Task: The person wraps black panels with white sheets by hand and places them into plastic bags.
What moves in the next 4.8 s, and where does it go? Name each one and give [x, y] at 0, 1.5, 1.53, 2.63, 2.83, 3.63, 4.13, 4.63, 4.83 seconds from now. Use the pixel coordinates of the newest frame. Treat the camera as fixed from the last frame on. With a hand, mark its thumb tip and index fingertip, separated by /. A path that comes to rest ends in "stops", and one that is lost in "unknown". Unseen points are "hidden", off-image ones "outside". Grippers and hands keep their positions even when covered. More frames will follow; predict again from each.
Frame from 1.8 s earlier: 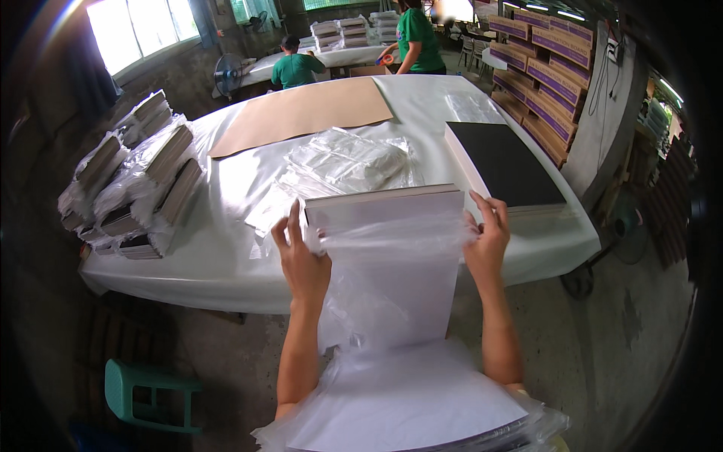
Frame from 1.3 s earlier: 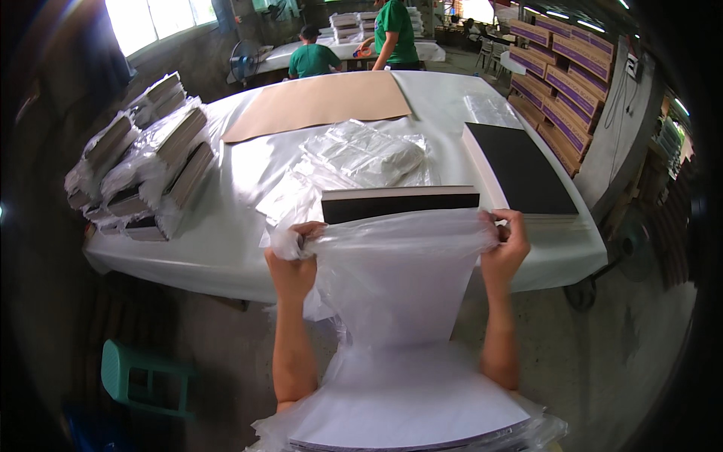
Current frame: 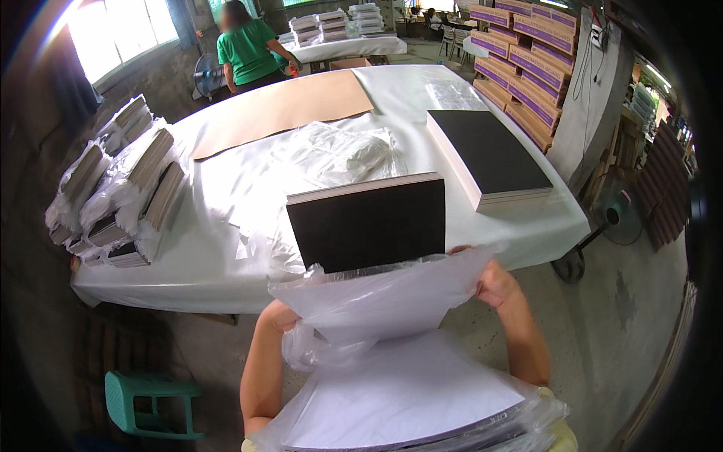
clear plastic bag: [382, 292] [397, 386] [398, 386] [389, 401] stops
clear plastic bag: hidden hidden hidden [235, 366] [279, 337] [367, 288] [345, 298] [369, 305] [356, 308]
black and white panel: [382, 299] [398, 389] [399, 389] [390, 401] stops
left hand: [320, 293]/[328, 285] [328, 323]/[329, 329] [328, 323]/[329, 329] [249, 315]/[253, 319] [285, 266]/[321, 267] [364, 255]/[365, 250] [277, 264]/[270, 267] [372, 271]/[366, 267] [342, 265]/[345, 271]
right hand: [461, 273]/[452, 253] [432, 326]/[432, 312] [434, 327]/[433, 313] [472, 278]/[474, 266] [430, 275]/[430, 255] [383, 246]/[392, 226] [405, 247]/[406, 235] [385, 270]/[393, 278] [378, 279]/[387, 287]

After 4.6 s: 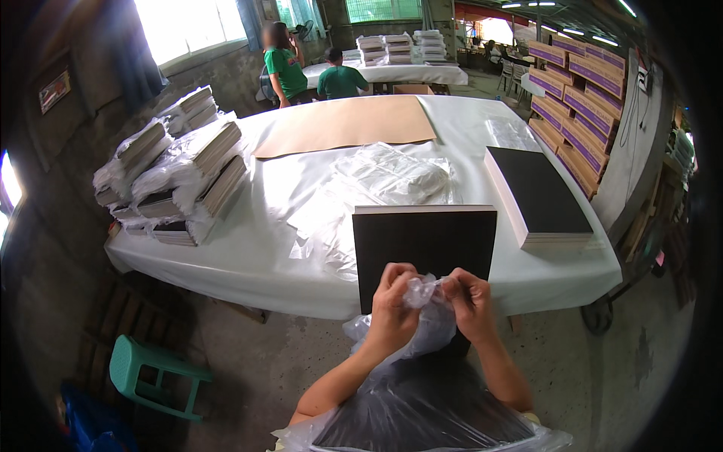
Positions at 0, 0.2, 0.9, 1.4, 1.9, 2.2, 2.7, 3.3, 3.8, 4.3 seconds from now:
clear plastic bag: [418, 316] [405, 317] [458, 355] [430, 349] [479, 321] [471, 299] [397, 301] [414, 276] [421, 248] [422, 264]
black and white panel: [424, 254] [424, 254] [424, 254] [424, 254] [424, 254] [424, 254] [424, 254] [424, 254] [424, 290] [422, 308]
left hand: [426, 286]/[422, 281] [400, 275]/[401, 282] [339, 434]/[432, 401] [363, 432]/[447, 382] [411, 378]/[431, 352] [385, 294]/[412, 295] [297, 278]/[315, 257] [335, 268]/[332, 235] [344, 247]/[348, 221] [334, 254]/[337, 244]
right hand: [439, 286]/[443, 295] [432, 293]/[437, 302] [538, 244]/[523, 260] [532, 309]/[488, 302] [580, 286]/[564, 278] [580, 314]/[550, 311] [483, 335]/[468, 287] [490, 280]/[485, 259] [487, 227]/[497, 208] [510, 248]/[522, 250]

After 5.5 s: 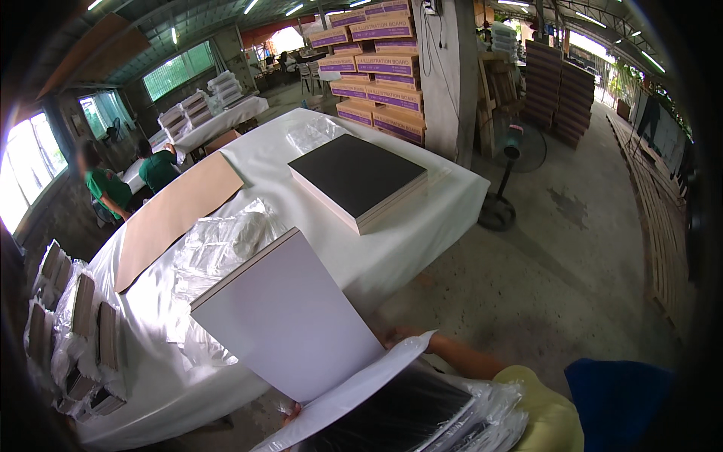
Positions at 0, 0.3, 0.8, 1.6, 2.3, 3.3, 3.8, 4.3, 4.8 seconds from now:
clear plastic bag: [350, 395] [371, 400] [379, 402] [371, 412] [313, 384] [286, 325] [308, 367] [346, 394] [342, 420]
clear plastic bag: hidden hidden hidden [188, 408] hidden hidden hidden hidden [199, 442]
black and white panel: [350, 395] [371, 400] [378, 402] [371, 412] [320, 387] [287, 334] [311, 369] [351, 396] [344, 420]
stack of plastic-bagged panels: [480, 427] [480, 427] [480, 427] [480, 427] hidden [302, 375] [321, 401] [365, 432] outside
left hand: [301, 402]/[302, 394] [305, 407]/[303, 400] [305, 399]/[297, 392] [209, 370]/[194, 336] outside/[278, 443] [243, 372]/[246, 322] [261, 425]/[252, 366] outside/[310, 438] [178, 444]/[179, 328]
right hand: [391, 347]/[385, 341] [385, 357]/[380, 343] [381, 357]/[373, 325] [324, 382]/[285, 370] [470, 429]/outside [334, 362]/[270, 286] [342, 395]/[275, 404] [405, 434]/outside [411, 418]/[327, 437]

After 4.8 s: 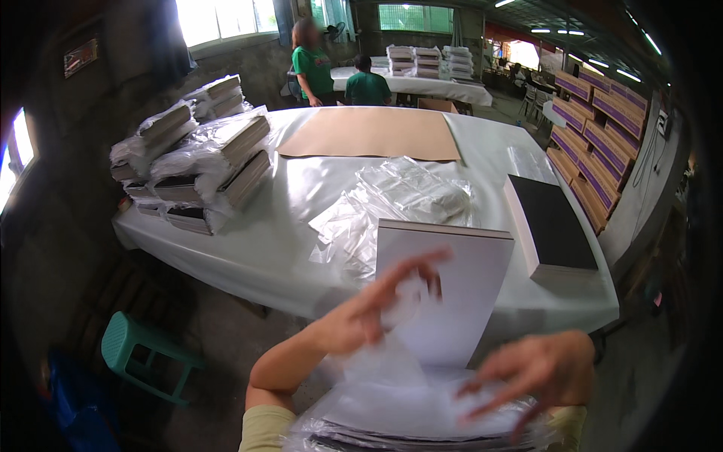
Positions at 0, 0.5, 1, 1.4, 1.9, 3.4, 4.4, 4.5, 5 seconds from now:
clear plastic bag: [378, 356] [426, 320] [438, 307] [438, 310] [420, 308] [438, 326] [425, 342] [408, 344] [468, 321]
left hand: [370, 351]/[440, 248] [447, 295]/[454, 257] [440, 278]/[424, 273] [437, 280]/[411, 287] [372, 260]/[368, 259] [444, 293]/[440, 288] [325, 357]/[360, 343] [325, 353]/[365, 340] [379, 340]/[395, 343]
right hand: [516, 434]/[469, 413] [452, 277]/[455, 276] [453, 273]/[470, 252] [457, 276]/[466, 249] [477, 270]/[486, 254] [455, 290]/[456, 298] [517, 292]/[505, 300] [489, 352]/[485, 341] [565, 290]/[523, 284]

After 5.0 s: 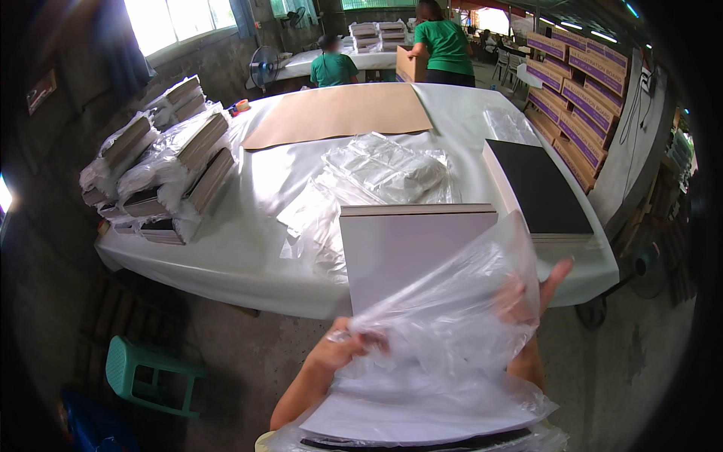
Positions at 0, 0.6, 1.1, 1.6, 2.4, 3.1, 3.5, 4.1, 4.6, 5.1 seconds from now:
clear plastic bag: [452, 311] [425, 307] [463, 307] [426, 262] [416, 273] [433, 316] [416, 338] [413, 396] [413, 397] [417, 409]
black and white panel: [416, 269] [416, 269] [416, 269] [418, 290] [411, 312] [429, 323] [412, 341] [409, 396] [413, 397] [417, 409]
left hand: [356, 339]/[376, 339] [346, 358]/[371, 296] [405, 347]/[402, 331] [339, 255]/[330, 246] [320, 280]/[330, 255] [370, 284]/[375, 285] [344, 343]/[348, 342] [351, 352]/[354, 348] [349, 347]/[343, 342] [271, 284]/[257, 266]
right hand: [561, 266]/[511, 265] [483, 280]/[495, 280] [532, 251]/[536, 241] [498, 231]/[504, 206] [514, 246]/[518, 237] [532, 288]/[520, 287] [474, 341]/[471, 338] [459, 355]/[459, 354] [459, 352]/[465, 345] [481, 318]/[483, 299]

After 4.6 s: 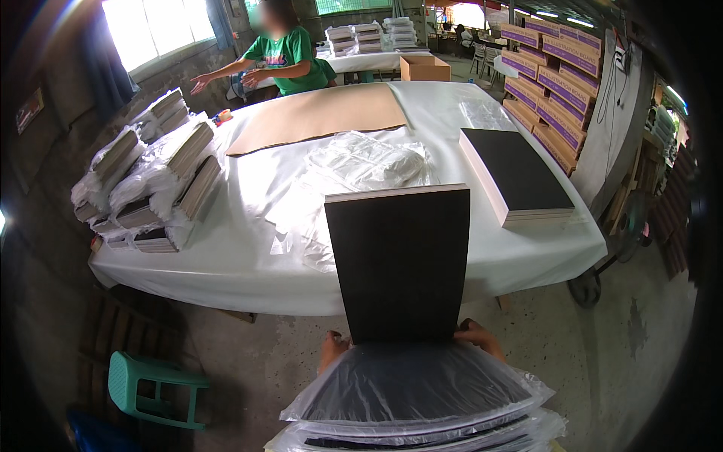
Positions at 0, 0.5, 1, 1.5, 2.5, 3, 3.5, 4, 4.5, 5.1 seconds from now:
clear plastic bag: hidden [290, 334] [370, 307] [407, 299] [411, 306] [436, 306] [383, 306] [432, 288] [358, 303] [447, 274]
left hand: [345, 340]/[338, 336] [263, 278]/[248, 262] [427, 301]/[400, 224] [418, 274]/[412, 268] [413, 272]/[411, 269] [419, 350]/[426, 319] [339, 368]/[355, 338] [366, 376]/[380, 342] [343, 334]/[339, 288] [350, 322]/[353, 271]
right hand: [454, 336]/[460, 330] [470, 296]/[471, 278] [412, 285]/[418, 276] [444, 259]/[459, 251] [431, 268]/[430, 265] [469, 242]/[461, 243] [476, 251]/[460, 251] [512, 230]/[473, 217] [431, 322]/[419, 317] [538, 257]/[509, 246]

